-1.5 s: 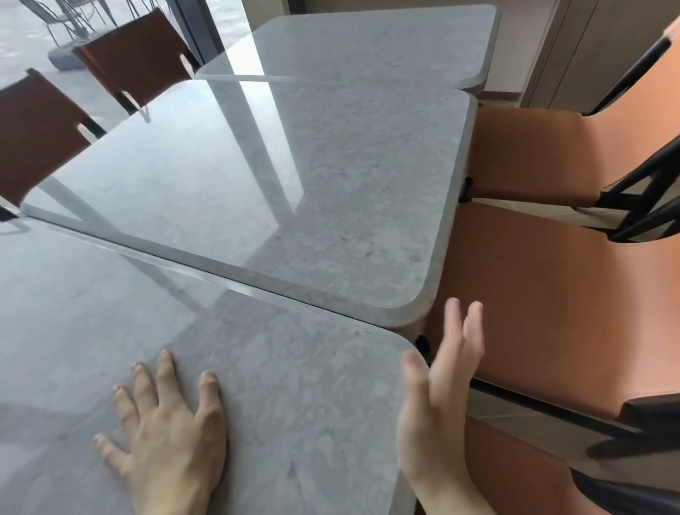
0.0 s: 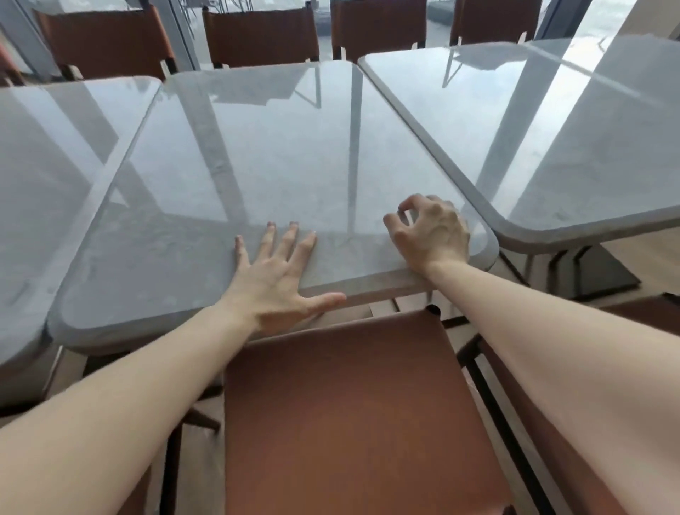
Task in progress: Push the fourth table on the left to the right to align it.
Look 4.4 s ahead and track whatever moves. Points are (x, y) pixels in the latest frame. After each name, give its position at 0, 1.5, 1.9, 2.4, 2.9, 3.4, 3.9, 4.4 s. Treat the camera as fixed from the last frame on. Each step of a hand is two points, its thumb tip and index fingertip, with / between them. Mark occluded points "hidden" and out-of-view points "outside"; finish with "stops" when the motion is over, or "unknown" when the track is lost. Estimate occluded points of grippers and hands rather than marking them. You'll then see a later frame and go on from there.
grey marble-top table: (271, 170) (272, 164) (271, 157) (262, 140) (285, 140) stops
left hand: (339, 296)/(314, 231) (308, 318)/(311, 236) (304, 303)/(308, 225) (308, 279)/(308, 222) (376, 185)/(372, 182) (371, 187)/(373, 171) (374, 182)/(375, 172) (374, 182)/(375, 171)
right hand: (391, 213)/(398, 215) (359, 298)/(375, 222) (353, 284)/(369, 211) (351, 276)/(369, 208) (352, 279)/(372, 207) (504, 200)/(551, 193) (529, 213)/(561, 237) (525, 215)/(557, 240)

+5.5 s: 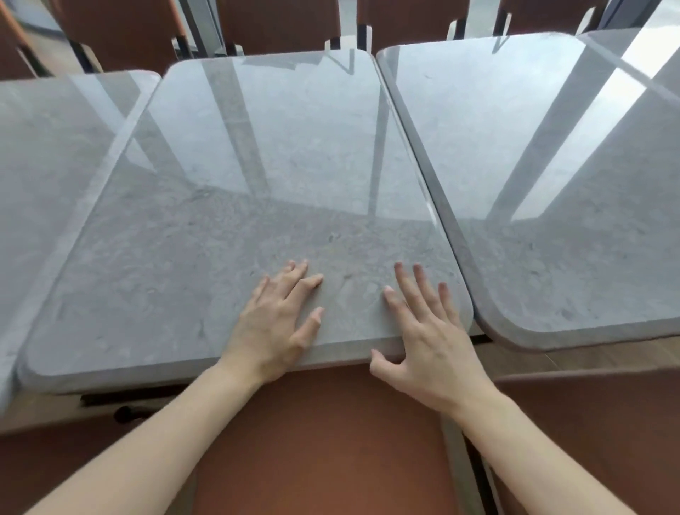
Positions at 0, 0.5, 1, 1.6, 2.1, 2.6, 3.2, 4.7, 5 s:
grey marble-top table: (266, 181) (260, 182) (257, 189) (252, 186) (261, 181) (288, 187) stops
grey marble-top table: (48, 181) (48, 181) (48, 181) (48, 181) (48, 181) (48, 181) (48, 181) (48, 181) outside
left hand: (321, 311)/(321, 280) (212, 387)/(232, 301) (183, 375)/(212, 303) (187, 377)/(206, 308) (198, 386)/(209, 312) outside unknown
right hand: (371, 354)/(382, 290) (405, 364)/(390, 293) (419, 340)/(384, 279) (417, 344)/(388, 287) (418, 354)/(389, 292) (269, 438)/(289, 394) unknown

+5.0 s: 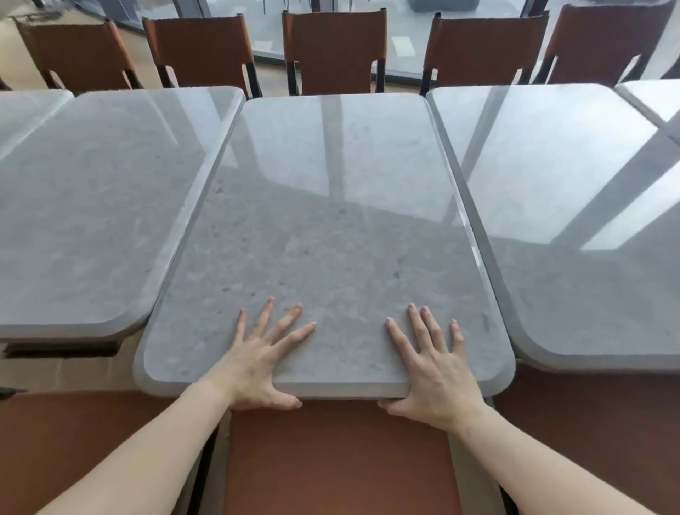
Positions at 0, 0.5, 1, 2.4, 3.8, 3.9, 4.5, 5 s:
grey marble-top table: (329, 223) (326, 230) (309, 236) (301, 233) (332, 213) stops
left hand: (300, 404)/(314, 320) (297, 418)/(309, 325) (299, 403)/(310, 326) (295, 386)/(313, 316) (452, 282)/(465, 264) (458, 285)/(466, 263) stops
right hand: (381, 416)/(392, 326) (375, 411)/(391, 328) (373, 402)/(390, 319) (373, 384)/(386, 307) (470, 294)/(455, 299) (478, 303)/(470, 297) (536, 347)/(574, 366) (514, 329)/(569, 367)

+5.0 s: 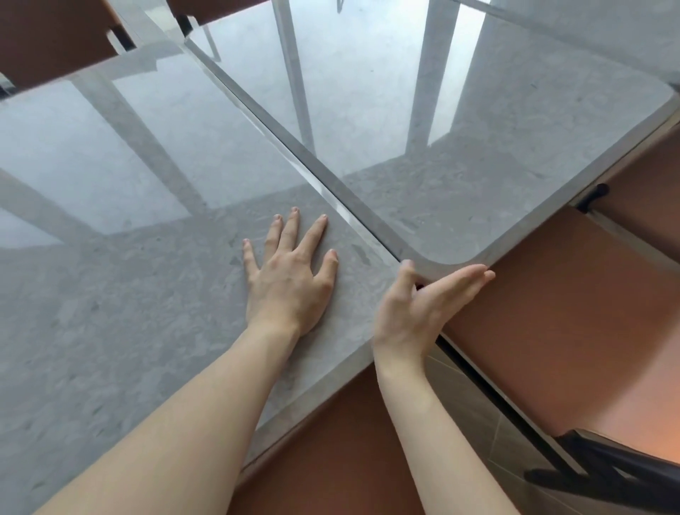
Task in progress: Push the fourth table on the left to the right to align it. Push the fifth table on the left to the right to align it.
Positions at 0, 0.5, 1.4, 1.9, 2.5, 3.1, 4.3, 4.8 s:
right hand: (412, 263)/(482, 267) (347, 289)/(384, 248) unknown

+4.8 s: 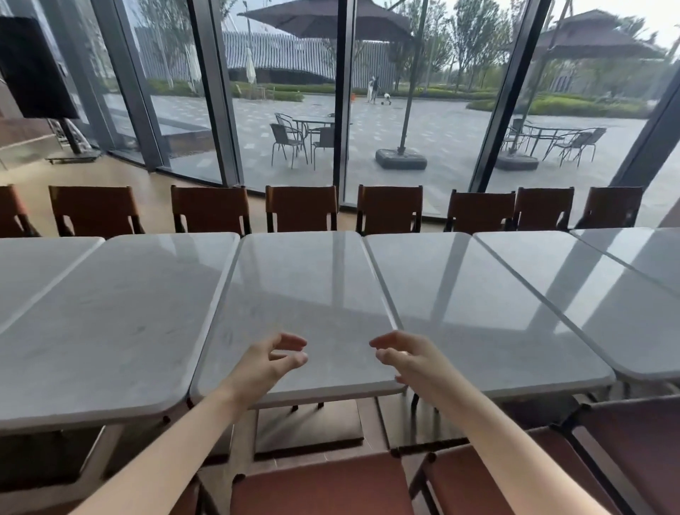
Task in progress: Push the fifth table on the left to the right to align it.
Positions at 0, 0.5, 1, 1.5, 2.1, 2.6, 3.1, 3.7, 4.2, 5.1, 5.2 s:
grey marble-top table: (301, 305) (301, 305) (301, 305) (301, 305) (301, 305) (301, 305) (302, 314) (300, 316) (302, 319) (300, 324) (300, 325)
left hand: (310, 356)/(307, 346) (316, 369)/(313, 354) (298, 362)/(298, 344) (298, 363)/(295, 345) (298, 363)/(295, 347) (292, 356)/(288, 350) (288, 420)/(297, 368) (270, 405)/(291, 365) (275, 399)/(290, 364) (271, 403)/(287, 368) (271, 405)/(287, 369)
right hand: (376, 351)/(366, 344) (351, 363)/(348, 352) (348, 360)/(352, 341) (351, 360)/(352, 344) (347, 368)/(351, 363) (340, 388)/(350, 353) (349, 400)/(351, 354) (364, 388)/(351, 355) (363, 391)/(352, 358) (364, 392)/(352, 362) (364, 394)/(353, 364)

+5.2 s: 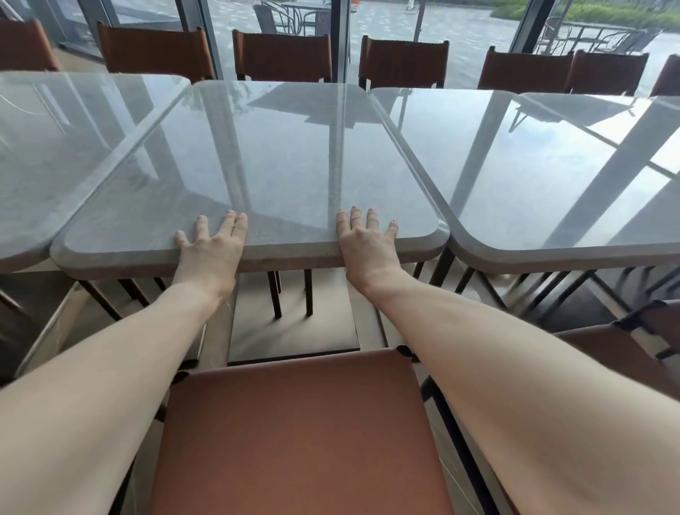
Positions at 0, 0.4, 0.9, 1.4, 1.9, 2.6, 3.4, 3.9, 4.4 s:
grey marble-top table: (266, 166) (267, 171) (273, 160) (257, 146) stops
left hand: (209, 265)/(236, 212) (208, 275)/(234, 219) (247, 288)/(236, 221) (284, 255)/(300, 230) (327, 277)/(355, 217) (332, 275)/(355, 215) (309, 229)/(310, 215) unknown
right hand: (365, 252)/(347, 206) (367, 259)/(348, 213) (364, 263)/(348, 212) (337, 260)/(349, 223) (422, 230)/(456, 212) (407, 212)/(456, 215) (389, 199)/(409, 210) unknown

